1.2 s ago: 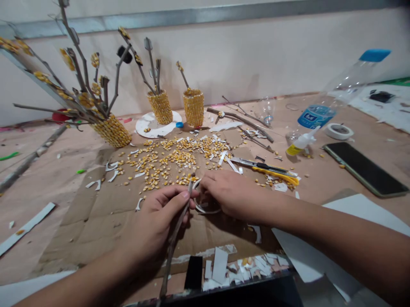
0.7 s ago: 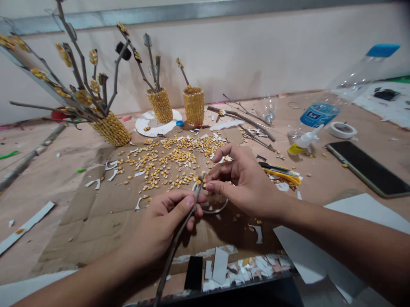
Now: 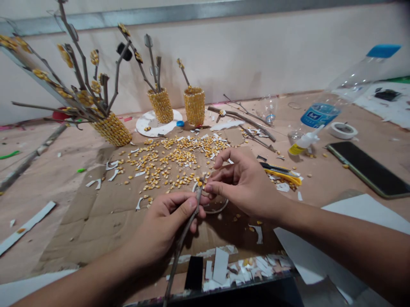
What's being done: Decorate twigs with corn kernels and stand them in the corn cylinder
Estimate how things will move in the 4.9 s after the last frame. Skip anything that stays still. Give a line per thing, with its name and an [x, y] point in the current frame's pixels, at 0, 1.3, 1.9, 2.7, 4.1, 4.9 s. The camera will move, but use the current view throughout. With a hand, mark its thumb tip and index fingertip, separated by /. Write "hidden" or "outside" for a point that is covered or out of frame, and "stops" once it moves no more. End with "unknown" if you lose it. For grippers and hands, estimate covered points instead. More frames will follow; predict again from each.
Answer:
thin brown twig: [181, 240] [162, 229] [158, 224] [167, 234] [178, 233] [193, 235]
left hand: [203, 197]/[206, 210] [173, 177]/[183, 181] [178, 177]/[185, 173] [193, 187]/[199, 179] [194, 198]/[202, 214] [204, 208]/[211, 224]
right hand: [202, 191]/[216, 168] [210, 193]/[211, 199] [222, 185]/[219, 191] [257, 223]/[255, 236] [204, 185]/[211, 188] [204, 184]/[209, 196]

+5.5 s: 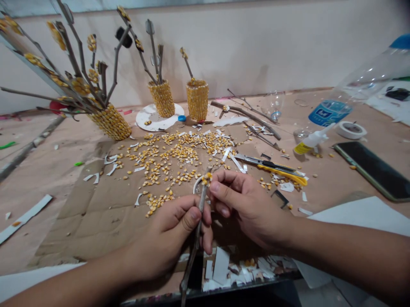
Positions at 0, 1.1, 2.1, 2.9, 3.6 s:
thin brown twig: [195, 236] [186, 235] [194, 240] [189, 243] [182, 235]
left hand: [203, 205]/[210, 226] [198, 196]/[208, 209] [206, 203]/[213, 218] [206, 203]/[216, 223] [200, 195]/[207, 206]
right hand: [205, 182]/[210, 195] [213, 173]/[225, 178] [205, 181]/[220, 193] [223, 192]/[212, 185] [239, 185]/[227, 179]

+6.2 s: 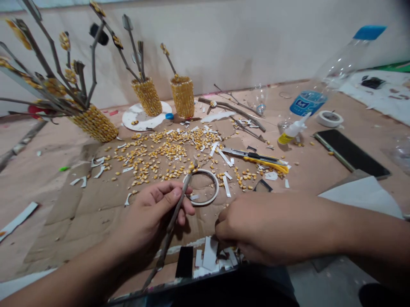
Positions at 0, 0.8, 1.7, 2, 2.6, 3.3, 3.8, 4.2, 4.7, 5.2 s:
yellow corn kernel: hidden hidden [194, 179] [195, 177] [197, 171] [195, 173] [197, 172] [198, 171] [197, 169] [190, 171]
left hand: [188, 188]/[192, 193] [181, 187]/[187, 195] [187, 189]/[191, 198] [190, 189]/[194, 202] [190, 190]/[195, 200] [190, 190]/[195, 201] [190, 191]/[196, 201] [192, 190]/[196, 200] [192, 187]/[197, 198] [191, 185]/[195, 187]

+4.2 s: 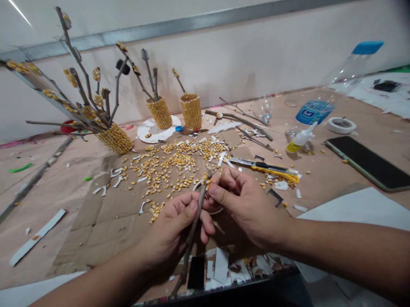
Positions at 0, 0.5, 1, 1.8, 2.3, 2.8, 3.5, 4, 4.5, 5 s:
thin brown twig: [192, 232] [190, 234] [184, 233] stops
left hand: [204, 199]/[208, 209] [204, 196]/[208, 207] [203, 194]/[206, 197] [199, 201]/[197, 197] [201, 198]/[203, 194] [200, 195]/[206, 195] [200, 200]/[204, 200] [202, 201]/[205, 205] [205, 202]/[207, 206] [199, 196]/[205, 197]
right hand: [204, 188]/[229, 190] [204, 184]/[231, 192] [212, 186]/[230, 182] [244, 212]/[236, 222] [253, 257]/[248, 268] [249, 258]/[243, 262] [205, 189]/[222, 184] [200, 185]/[224, 174] [197, 189]/[227, 177] [201, 184]/[223, 180]

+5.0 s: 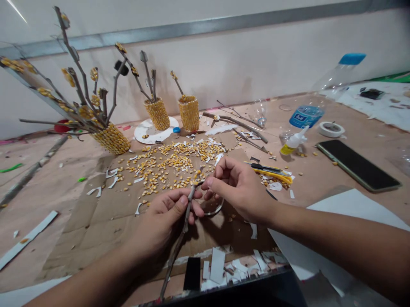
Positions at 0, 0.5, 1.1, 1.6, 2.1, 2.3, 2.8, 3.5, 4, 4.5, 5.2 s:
thin brown twig: [181, 234] [176, 226] [175, 227] [169, 222] [175, 216] [174, 216] [178, 216] [177, 223] [177, 221] [177, 221] [183, 222]
thin white tape roll: [207, 199] [207, 199] [207, 198] [211, 186] [201, 196] [200, 196] [202, 197] [201, 206] stops
left hand: [196, 196]/[202, 197] [185, 190]/[191, 191] [188, 192]/[190, 196] [177, 186]/[181, 187] [189, 193]/[181, 198] [188, 193]/[182, 199] [190, 189]/[186, 206] [188, 190]/[184, 209] [189, 206]/[182, 200] [186, 198]/[186, 196] [190, 206]/[183, 202]
right hand: [199, 184]/[219, 180] [199, 197]/[205, 203] [216, 217]/[216, 212] [210, 201]/[216, 202] [197, 207]/[204, 211] [196, 208]/[203, 210] [195, 210]/[202, 212] [188, 206]/[207, 214] [190, 221]/[199, 223] [191, 212]/[200, 226] [191, 205]/[197, 233]

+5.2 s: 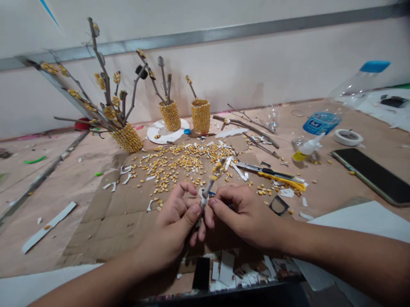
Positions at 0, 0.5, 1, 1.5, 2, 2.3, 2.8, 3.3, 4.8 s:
thin brown twig: [199, 218] [195, 217] [199, 213] [197, 216] [198, 215] [196, 215] [197, 216] [199, 215] [192, 199]
thin white tape roll: [216, 204] [216, 204] [217, 203] [215, 202] [217, 202] [215, 202] [213, 201] [219, 217] [210, 212]
left hand: [206, 203]/[197, 200] [214, 204]/[202, 207] [205, 194]/[203, 197] [210, 202]/[201, 206] [209, 203]/[208, 212] [210, 202]/[205, 211] [201, 202]/[198, 219] [202, 213]/[199, 225] [192, 198]/[187, 203]
right hand: [206, 204]/[211, 231] [207, 203]/[215, 223] [206, 201]/[215, 219] [206, 204]/[215, 218] [206, 203]/[220, 219] [206, 205]/[220, 219] [207, 210]/[220, 224] [210, 241]/[230, 250] [219, 212]/[201, 187]

